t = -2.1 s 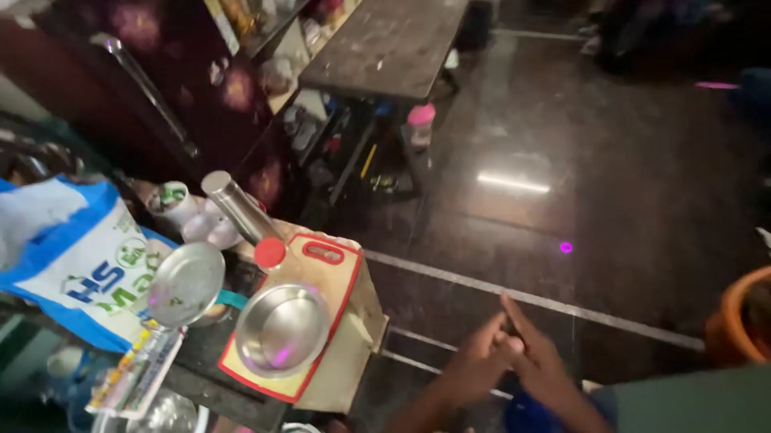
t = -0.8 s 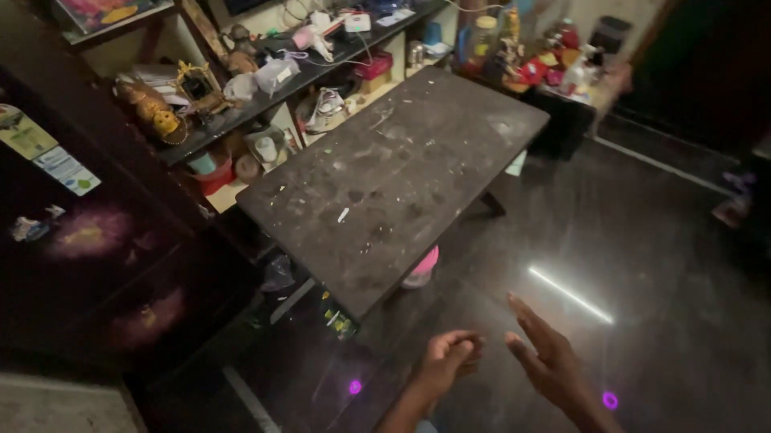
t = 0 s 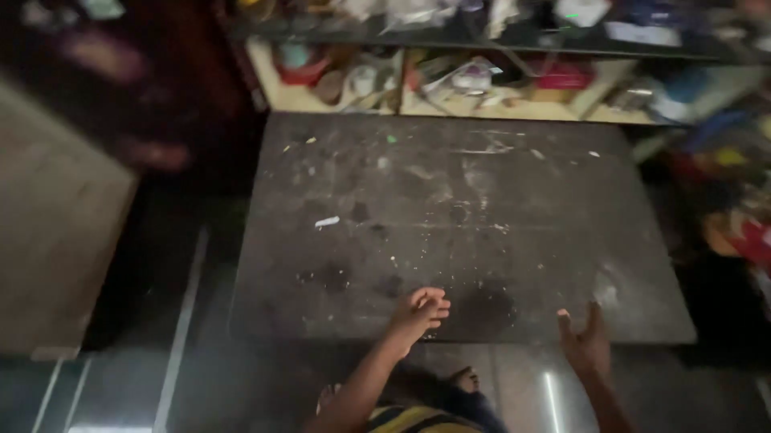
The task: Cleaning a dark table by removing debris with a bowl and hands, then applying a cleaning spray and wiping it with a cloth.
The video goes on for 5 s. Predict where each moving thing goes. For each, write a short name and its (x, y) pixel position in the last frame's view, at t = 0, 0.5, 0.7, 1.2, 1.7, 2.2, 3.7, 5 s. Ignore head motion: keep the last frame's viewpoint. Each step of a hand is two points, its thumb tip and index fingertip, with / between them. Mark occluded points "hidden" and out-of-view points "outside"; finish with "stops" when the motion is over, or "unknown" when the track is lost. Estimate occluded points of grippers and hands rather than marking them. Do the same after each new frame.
red and brown patterned cloth: hidden hidden hidden hidden hidden (625, 219) (564, 174) (600, 232)
short whitish paper scrap: (537, 154) (537, 154) (537, 154) (537, 154) (537, 154) (497, 164) (475, 185) (475, 185)
left hand: (437, 296)/(442, 294) (427, 313)/(427, 315) (426, 309)/(425, 309) (428, 296)/(426, 303) (440, 299)/(440, 306) (453, 276)/(451, 298) (436, 326)/(439, 325) (455, 274)/(447, 285)
right hand: (559, 311)/(595, 299) (574, 281)/(618, 286) (503, 270)/(524, 253) (491, 247)/(506, 220) (589, 174)/(623, 169) (510, 190)/(513, 166) (566, 145)/(577, 131) (610, 219)/(599, 223)

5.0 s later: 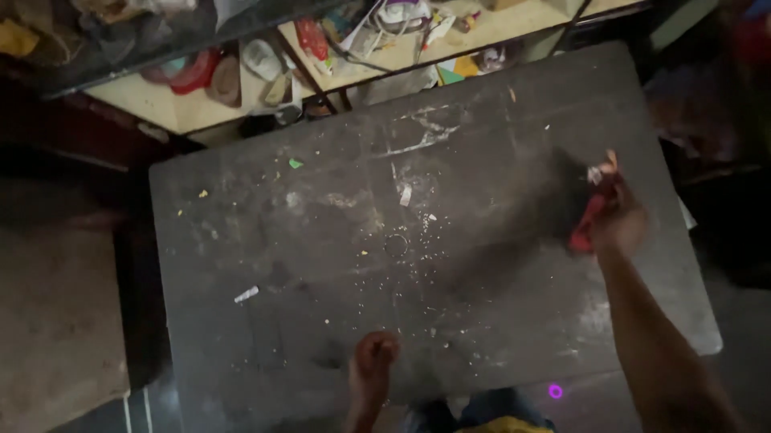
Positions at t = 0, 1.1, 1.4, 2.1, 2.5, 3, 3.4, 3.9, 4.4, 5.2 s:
red and brown patterned cloth: (595, 207) (504, 277) (601, 302) (656, 324) (585, 300) (473, 314) (548, 349) (532, 289) (599, 172) (476, 109)
left hand: (389, 336)/(391, 337) (473, 328)/(470, 296) (583, 306)/(607, 277) (642, 322)/(646, 313) (569, 316)/(587, 299) (476, 311)/(486, 307) (517, 371)/(527, 353) (514, 297)/(519, 289) (584, 187)/(589, 178) (459, 136)/(464, 125)
right hand: (606, 190)/(591, 196) (519, 288)/(521, 278) (610, 299)/(610, 284) (651, 325)/(652, 317) (565, 325)/(570, 314) (459, 324)/(461, 312) (527, 355)/(536, 339) (515, 306)/(529, 290) (587, 199)/(597, 182) (467, 135)/(466, 101)

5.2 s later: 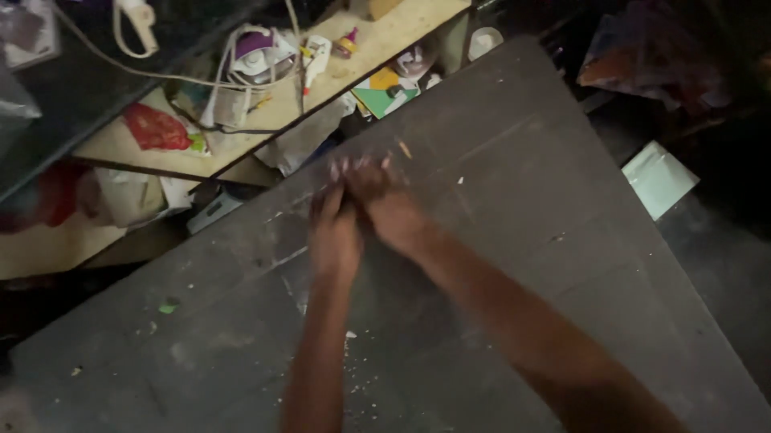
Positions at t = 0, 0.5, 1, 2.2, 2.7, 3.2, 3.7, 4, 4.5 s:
red and brown patterned cloth: (359, 178) (327, 189) (340, 330) (419, 319) (514, 337) (384, 373) (404, 426) (368, 408) outside
left hand: (349, 217)/(351, 200) (313, 215)/(311, 197) (322, 348)/(327, 330) (406, 322)/(414, 304) (504, 365)/(511, 344) (371, 397)/(382, 380) outside outside/(370, 427) outside
right hand: (364, 206)/(347, 167) (342, 194)/(325, 183) (353, 336)/(324, 318) (420, 348)/(422, 342) (511, 375)/(516, 348) (392, 390)/(389, 379) outside outside/(386, 428) outside

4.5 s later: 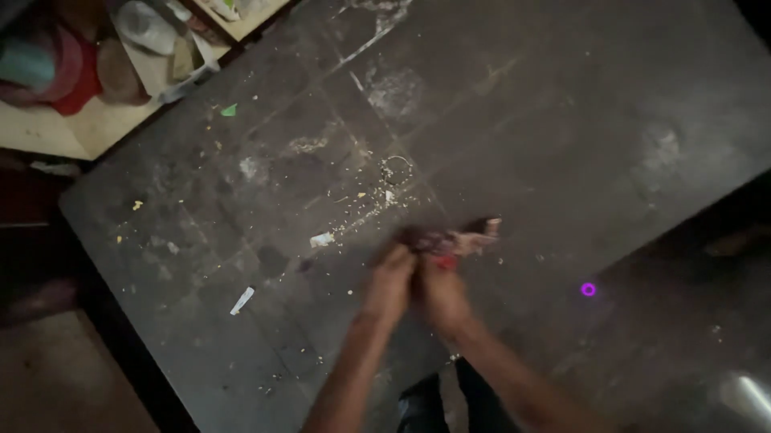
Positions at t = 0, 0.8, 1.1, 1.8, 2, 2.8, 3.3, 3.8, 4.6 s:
red and brown patterned cloth: (448, 245) (493, 259) (508, 314) (423, 357) (349, 292) (399, 255) (473, 191) (379, 262) (391, 177)
left hand: (410, 266)/(416, 255) (470, 299)/(483, 263) (486, 301)/(485, 291) (401, 378)/(401, 365) (323, 334)/(322, 315) (363, 312)/(366, 283) (337, 297)/(346, 271) (358, 268)/(362, 233) (366, 174)/(371, 142)
right hand: (431, 254)/(419, 265) (488, 300)/(498, 267) (486, 322)/(494, 304) (405, 375)/(398, 356) (358, 321)/(353, 296) (398, 272)/(409, 245) (482, 187)/(484, 189) (383, 253)/(376, 240) (404, 185)/(397, 178)

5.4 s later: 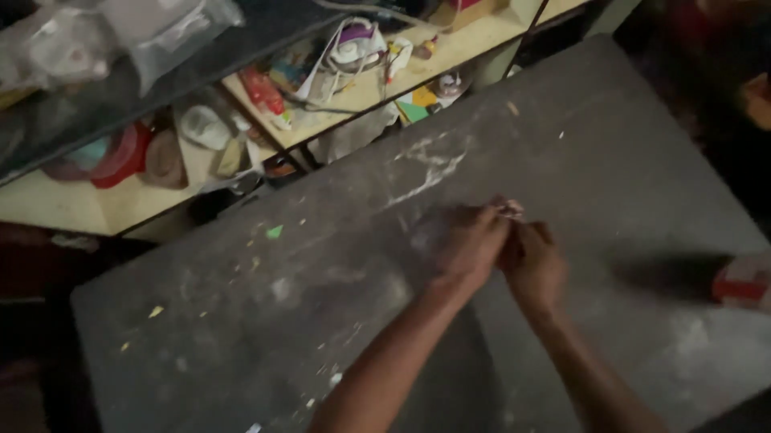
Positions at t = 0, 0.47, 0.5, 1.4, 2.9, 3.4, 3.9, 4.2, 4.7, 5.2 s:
red and brown patterned cloth: (508, 221) (611, 105) (612, 99) (366, 183) (329, 297) (364, 231) (465, 252) (442, 287) (583, 284) (403, 381)
left hand: (502, 228)/(504, 215) (599, 112)/(598, 106) (601, 107)/(601, 100) (362, 189)/(363, 172) (314, 313)/(317, 302) (343, 237)/(346, 217) (443, 250)/(456, 224) (427, 288)/(446, 271) (578, 271)/(585, 265) (404, 397)/(417, 362)
right hand: (507, 241)/(511, 226) (608, 126)/(613, 105) (606, 123)/(613, 95) (372, 204)/(367, 171) (349, 294)/(330, 286) (373, 240)/(372, 230) (469, 254)/(464, 239) (449, 298)/(449, 292) (578, 294)/(579, 280) (423, 393)/(417, 380)

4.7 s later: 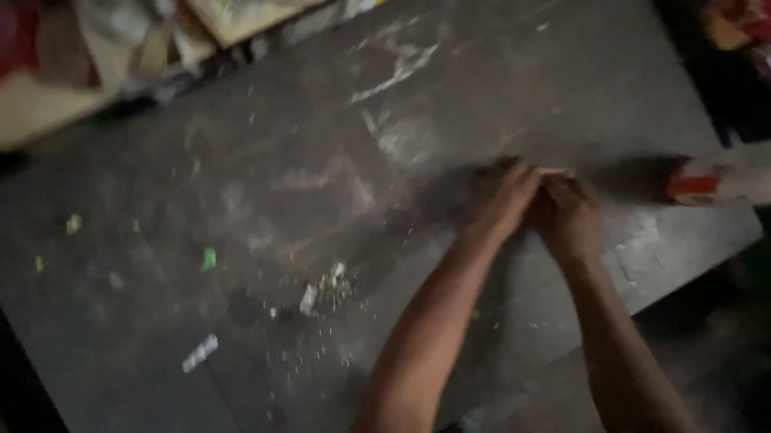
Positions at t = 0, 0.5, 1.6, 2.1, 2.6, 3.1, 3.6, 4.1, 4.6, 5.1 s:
red and brown patterned cloth: (542, 185) (361, 294) (359, 257) (280, 290) (305, 250) (266, 120) (97, 223) outside (129, 292) (91, 185)
left hand: (539, 173)/(545, 168) (362, 304)/(375, 270) (346, 253)/(351, 240) (264, 287)/(273, 272) (288, 260)/(296, 257) (242, 124)/(242, 110) (60, 226)/(59, 193) outside (116, 328)/(112, 318) (77, 205)/(82, 193)
right hand: (537, 195)/(539, 180) (382, 307)/(376, 296) (359, 267)/(358, 249) (293, 286)/(295, 274) (308, 245)/(305, 217) (257, 117)/(263, 108) (121, 210)/(118, 208) (49, 203)/(9, 199) (188, 303)/(181, 306) (104, 173)/(91, 171)

